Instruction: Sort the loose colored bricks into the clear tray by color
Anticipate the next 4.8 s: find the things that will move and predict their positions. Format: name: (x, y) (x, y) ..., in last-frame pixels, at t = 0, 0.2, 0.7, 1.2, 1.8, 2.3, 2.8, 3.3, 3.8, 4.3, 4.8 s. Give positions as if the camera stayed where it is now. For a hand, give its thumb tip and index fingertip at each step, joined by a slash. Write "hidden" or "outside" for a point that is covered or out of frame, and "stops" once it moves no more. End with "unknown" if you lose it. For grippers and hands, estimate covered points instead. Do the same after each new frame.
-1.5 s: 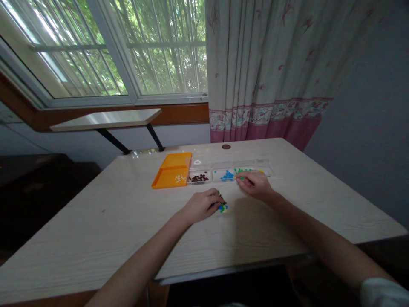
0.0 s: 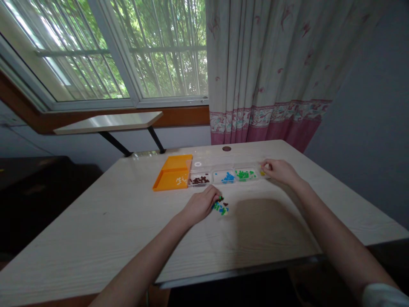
small green brick: hidden hidden (220, 196) (222, 197) (237, 180) (236, 179) hidden hidden hidden hidden hidden
small blue brick: hidden hidden hidden hidden hidden (210, 208) (210, 204) (220, 199) (220, 200) (235, 180) (235, 179)
left hand: (218, 197)/(219, 198) (217, 196)/(218, 198) (217, 193)/(219, 199) (220, 194)/(220, 200) (211, 210)/(212, 207) (205, 206)/(207, 207) (205, 205)/(206, 206) (215, 203)/(218, 203) (217, 202)/(219, 202) (221, 215)/(227, 212) (224, 216)/(228, 213)
right hand: (263, 168)/(263, 168) (270, 168)/(270, 170) (222, 199)/(220, 194) (224, 200)/(222, 196) (239, 182)/(238, 178) (240, 180)/(238, 177) (251, 170)/(250, 166) (224, 201)/(221, 199) (224, 202)/(222, 201) (237, 181)/(235, 180) (238, 180)/(236, 179)

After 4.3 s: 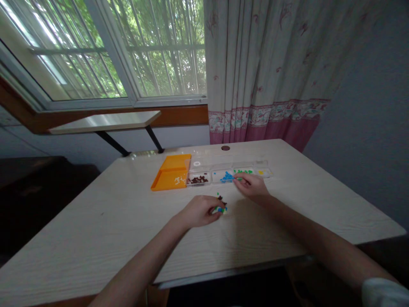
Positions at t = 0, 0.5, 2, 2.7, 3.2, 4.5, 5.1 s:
small white brick: hidden hidden (218, 192) (220, 193) (217, 191) (204, 181) (183, 174)
left hand: (220, 214)/(225, 211) (222, 215)/(227, 212) (219, 195)/(218, 194) (220, 196)/(219, 194) (215, 193)/(217, 194) (202, 183)/(203, 182) (183, 174)/(182, 176)
right hand: (235, 180)/(233, 179) (236, 179)/(234, 178) (223, 198)/(220, 193) (222, 195)/(220, 192) (225, 196)/(221, 192) (231, 204)/(227, 204) (231, 203)/(227, 203)

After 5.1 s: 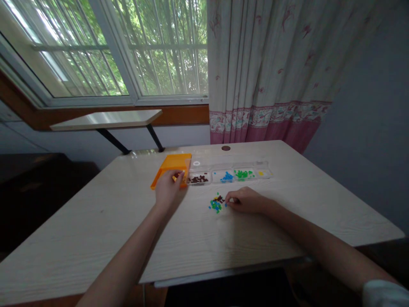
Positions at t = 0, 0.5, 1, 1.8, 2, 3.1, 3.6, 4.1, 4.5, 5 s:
small blue brick: (226, 205) (225, 198) (220, 197) (220, 196) (221, 193) hidden hidden hidden hidden hidden
small blue brick: hidden hidden hidden hidden hidden hidden (213, 203) (218, 200) (221, 193) (230, 181)
left hand: (183, 174)/(182, 175) (197, 184)/(196, 184) (218, 200)/(219, 198) (217, 199)/(218, 197) (215, 198)/(217, 197) (204, 210)/(210, 209) (206, 206)/(211, 206) (214, 201)/(217, 201) (213, 196)/(215, 196) (211, 196)/(216, 193)
right hand: (231, 203)/(227, 203) (229, 198)/(226, 197) (224, 198)/(223, 197) (223, 197)/(222, 196) (225, 194)/(223, 193) (234, 174)/(233, 173) (226, 194)/(223, 193) (222, 202)/(219, 200) (225, 195)/(223, 194) (233, 183)/(232, 182)

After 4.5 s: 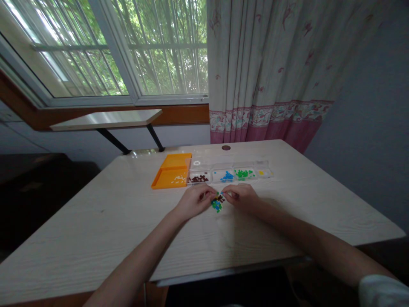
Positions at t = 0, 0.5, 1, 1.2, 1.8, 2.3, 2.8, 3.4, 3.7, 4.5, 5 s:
small blue brick: (221, 193) (231, 180) (232, 180) (233, 177) hidden hidden hidden hidden hidden hidden hidden
small green brick: hidden hidden hidden hidden hidden hidden (219, 197) (225, 187) (232, 181) (242, 170) hidden
right hand: (225, 195)/(223, 193) (233, 182)/(232, 182) (234, 182)/(233, 181) (235, 178)/(233, 177) (232, 180)/(230, 179) (221, 198)/(220, 196) (222, 198)/(220, 197) (228, 189)/(227, 189) (234, 182)/(233, 181) (245, 171)/(243, 170) (242, 173)/(240, 172)

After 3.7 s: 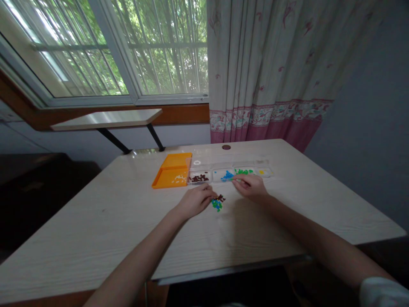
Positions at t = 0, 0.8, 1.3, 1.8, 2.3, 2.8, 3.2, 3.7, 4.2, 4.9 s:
small green brick: (232, 180) (242, 169) hidden hidden hidden hidden hidden hidden hidden hidden
small yellow brick: hidden hidden hidden (219, 194) (220, 196) (221, 193) (232, 179) (232, 179) (233, 178) hidden
right hand: (235, 181)/(233, 181) (245, 170)/(244, 169) (242, 172)/(241, 171) (224, 195)/(222, 194) (223, 197)/(222, 195) (224, 195)/(223, 195) (235, 181)/(233, 180) (236, 180)/(234, 180) (236, 180)/(234, 179) (269, 164)/(267, 165)

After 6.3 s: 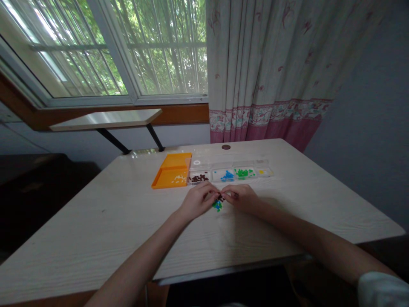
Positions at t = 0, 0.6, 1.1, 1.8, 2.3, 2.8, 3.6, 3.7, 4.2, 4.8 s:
small brown brick: (219, 194) (207, 180) (203, 178) hidden hidden hidden hidden hidden hidden hidden
small green brick: hidden hidden hidden (222, 190) (221, 192) (222, 192) (233, 180) (234, 180) (234, 180) (245, 169)
left hand: (217, 194)/(218, 195) (205, 184)/(207, 182) (201, 180)/(202, 179) (215, 193)/(217, 193) (218, 196)/(220, 196) (218, 196)/(220, 196) (211, 195)/(218, 195) (211, 197)/(220, 196) (211, 195)/(214, 195) (211, 194)/(213, 195)
right hand: (224, 196)/(221, 194) (228, 197)/(222, 196) (227, 198)/(224, 198) (224, 195)/(222, 193) (223, 195)/(222, 194) (224, 195)/(223, 194) (235, 181)/(234, 181) (236, 181)/(235, 180) (236, 181)/(234, 180) (247, 171)/(246, 170)

